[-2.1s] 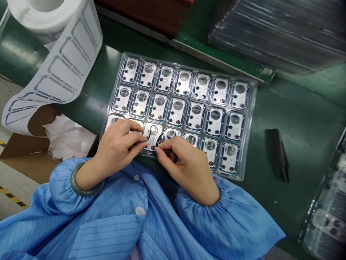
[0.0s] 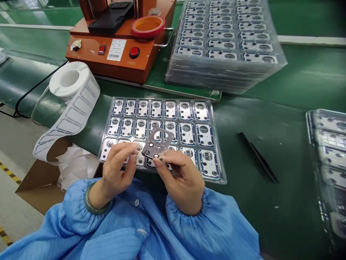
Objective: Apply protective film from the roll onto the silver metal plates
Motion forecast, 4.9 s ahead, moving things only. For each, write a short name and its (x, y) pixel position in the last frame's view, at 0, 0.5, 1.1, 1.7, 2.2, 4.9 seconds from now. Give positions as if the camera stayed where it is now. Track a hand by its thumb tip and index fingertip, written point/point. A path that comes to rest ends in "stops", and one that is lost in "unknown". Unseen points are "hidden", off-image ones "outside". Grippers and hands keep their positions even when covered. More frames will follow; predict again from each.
silver metal plate: (157, 144) (154, 145) (151, 146) (145, 151) (142, 154) (142, 154)
dark U-shaped protective film: (157, 144) (154, 144) (151, 145) (145, 149) (142, 152) (140, 153)
left hand: (133, 157)/(133, 141) (137, 148)/(145, 146) (139, 150)/(141, 151) (137, 148)/(138, 149) (132, 147)/(137, 147) (129, 141)/(134, 146)
right hand: (157, 160)/(159, 160) (155, 159)/(157, 160) (152, 160)/(153, 161) (148, 162)/(150, 166) (144, 165)/(146, 169) (143, 164)/(142, 162)

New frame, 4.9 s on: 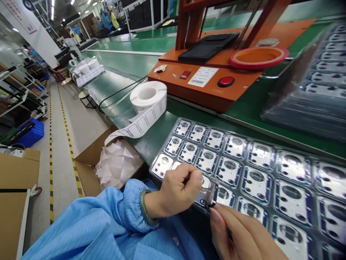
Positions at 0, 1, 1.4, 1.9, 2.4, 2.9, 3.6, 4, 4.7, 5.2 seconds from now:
silver metal plate: (205, 194) (203, 194) (207, 201) (202, 202) (203, 201) (204, 201) (206, 203) stops
dark U-shaped protective film: (208, 192) (205, 193) (209, 200) (203, 201) (203, 200) (204, 200) (206, 201) stops
left hand: (197, 173)/(199, 180) (194, 175)/(196, 183) (200, 179)/(201, 190) (212, 184)/(201, 193) (204, 181)/(197, 190) (202, 179)/(196, 188) (198, 179)/(197, 187) (198, 181)/(194, 188) (197, 183)/(192, 188) (199, 183)/(191, 189)
right hand: (210, 208)/(208, 205) (210, 210)/(211, 224) (215, 212)/(218, 233) (209, 213)/(214, 232) (212, 213)/(215, 231) (213, 213)/(216, 232) (215, 214)/(219, 234) stops

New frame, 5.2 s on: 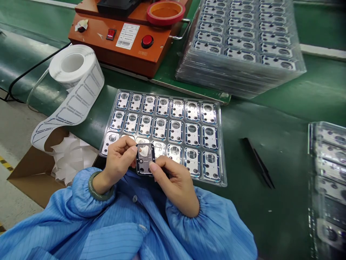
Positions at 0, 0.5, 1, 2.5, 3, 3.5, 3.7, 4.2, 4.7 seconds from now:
silver metal plate: (145, 158) (145, 159) (145, 159) (149, 174) (145, 152) (142, 147) (141, 150) stops
dark U-shaped protective film: (145, 157) (145, 157) (145, 157) (149, 173) (145, 150) (142, 146) stops
left hand: (137, 146)/(134, 153) (137, 146)/(135, 153) (137, 146)/(134, 153) (146, 156)/(140, 165) (135, 138)/(136, 146) (130, 135)/(132, 141) (135, 139)/(133, 144) (139, 144)/(139, 144) (76, 143)/(63, 137)
right hand: (151, 163)/(156, 177) (151, 163)/(155, 177) (151, 163)/(156, 177) (157, 160)/(154, 171) (154, 164)/(152, 172) (155, 163)/(151, 166) (158, 159)/(152, 158) (156, 159)/(151, 158) (155, 158)/(151, 156)

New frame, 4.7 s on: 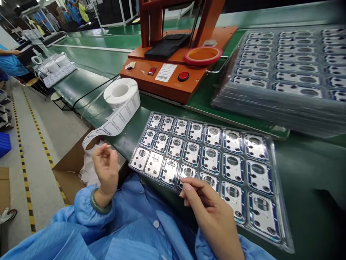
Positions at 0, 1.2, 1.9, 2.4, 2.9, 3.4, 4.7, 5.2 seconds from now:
dark U-shaped protective film: hidden (89, 134) (89, 136) (89, 137) (69, 148) (134, 141) (172, 169) (155, 163)
left hand: (113, 152)/(105, 145) (77, 141)/(83, 139) (85, 141)/(83, 139) (86, 142)/(86, 142) (70, 144)/(69, 150) (126, 153)/(126, 144) (159, 170)/(160, 169) (146, 163)/(148, 164)
right hand: (184, 184)/(179, 181) (182, 184)/(177, 181) (181, 185)/(177, 181) (180, 184)/(177, 181) (180, 184)/(176, 181) (180, 184)/(174, 181) (177, 182)/(174, 186) (161, 171)/(159, 177)

